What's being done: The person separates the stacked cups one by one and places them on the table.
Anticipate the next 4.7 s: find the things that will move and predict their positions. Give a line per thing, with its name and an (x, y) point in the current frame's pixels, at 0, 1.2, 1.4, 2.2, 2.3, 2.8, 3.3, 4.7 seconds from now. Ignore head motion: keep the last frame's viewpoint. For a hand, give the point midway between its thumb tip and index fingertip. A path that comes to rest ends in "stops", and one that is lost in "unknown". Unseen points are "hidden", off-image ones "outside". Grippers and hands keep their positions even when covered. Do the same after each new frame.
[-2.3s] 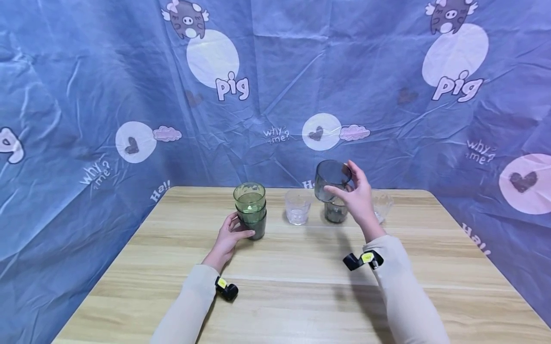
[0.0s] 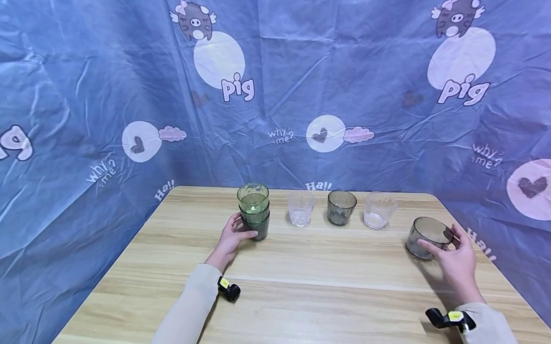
right hand: (448, 234) (448, 219) (433, 210) (337, 191) (329, 190) (299, 187) (274, 191) (261, 196)

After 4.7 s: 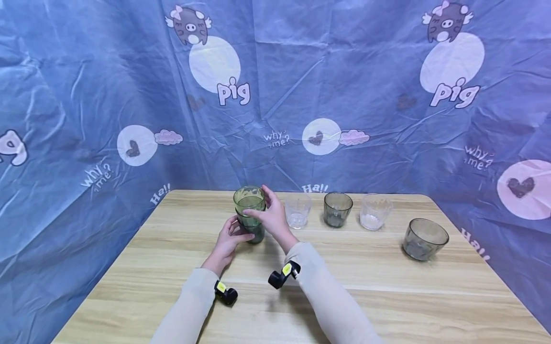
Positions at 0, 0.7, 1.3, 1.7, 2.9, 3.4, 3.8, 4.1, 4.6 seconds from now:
green translucent cup: (250, 203) (251, 195) (261, 184) (276, 181) (333, 192) (354, 202) (368, 209) (372, 219) (372, 232)
right hand: (258, 198) (260, 190) (272, 178) (287, 176) (346, 187) (369, 198) (385, 205) (389, 214) (389, 227)

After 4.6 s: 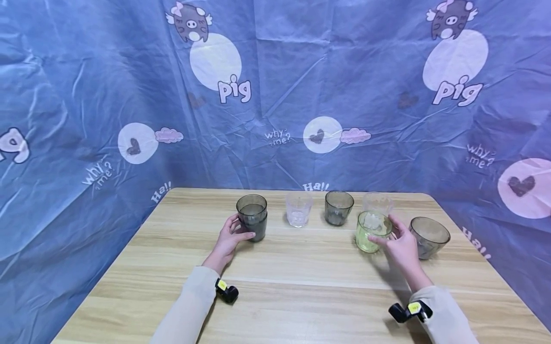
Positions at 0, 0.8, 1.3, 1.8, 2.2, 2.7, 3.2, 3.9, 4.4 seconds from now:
right hand: (390, 226) (390, 228) (389, 212) (351, 199) (313, 198) (278, 200) (263, 203) (258, 208) (257, 207)

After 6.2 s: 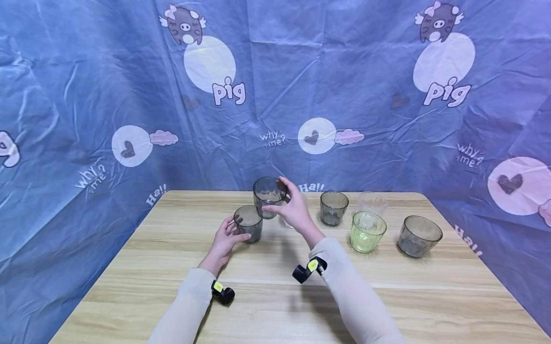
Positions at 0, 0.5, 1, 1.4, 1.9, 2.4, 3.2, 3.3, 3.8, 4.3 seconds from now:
smoky gray cup: (269, 197) (286, 203) (300, 212) (310, 219) (319, 228) stops
smoky gray cup: (248, 224) (248, 224) (248, 224) (248, 224) (248, 224) (248, 222) (250, 222) (251, 223) (263, 225) (272, 229)
left hand: (247, 228) (247, 228) (247, 228) (247, 228) (246, 228) (246, 227) (248, 225) (250, 225) (260, 228) (268, 233)
right hand: (277, 192) (292, 199) (308, 209) (320, 217) (328, 224) (329, 226) (333, 223) (335, 221) (345, 216) (346, 222)

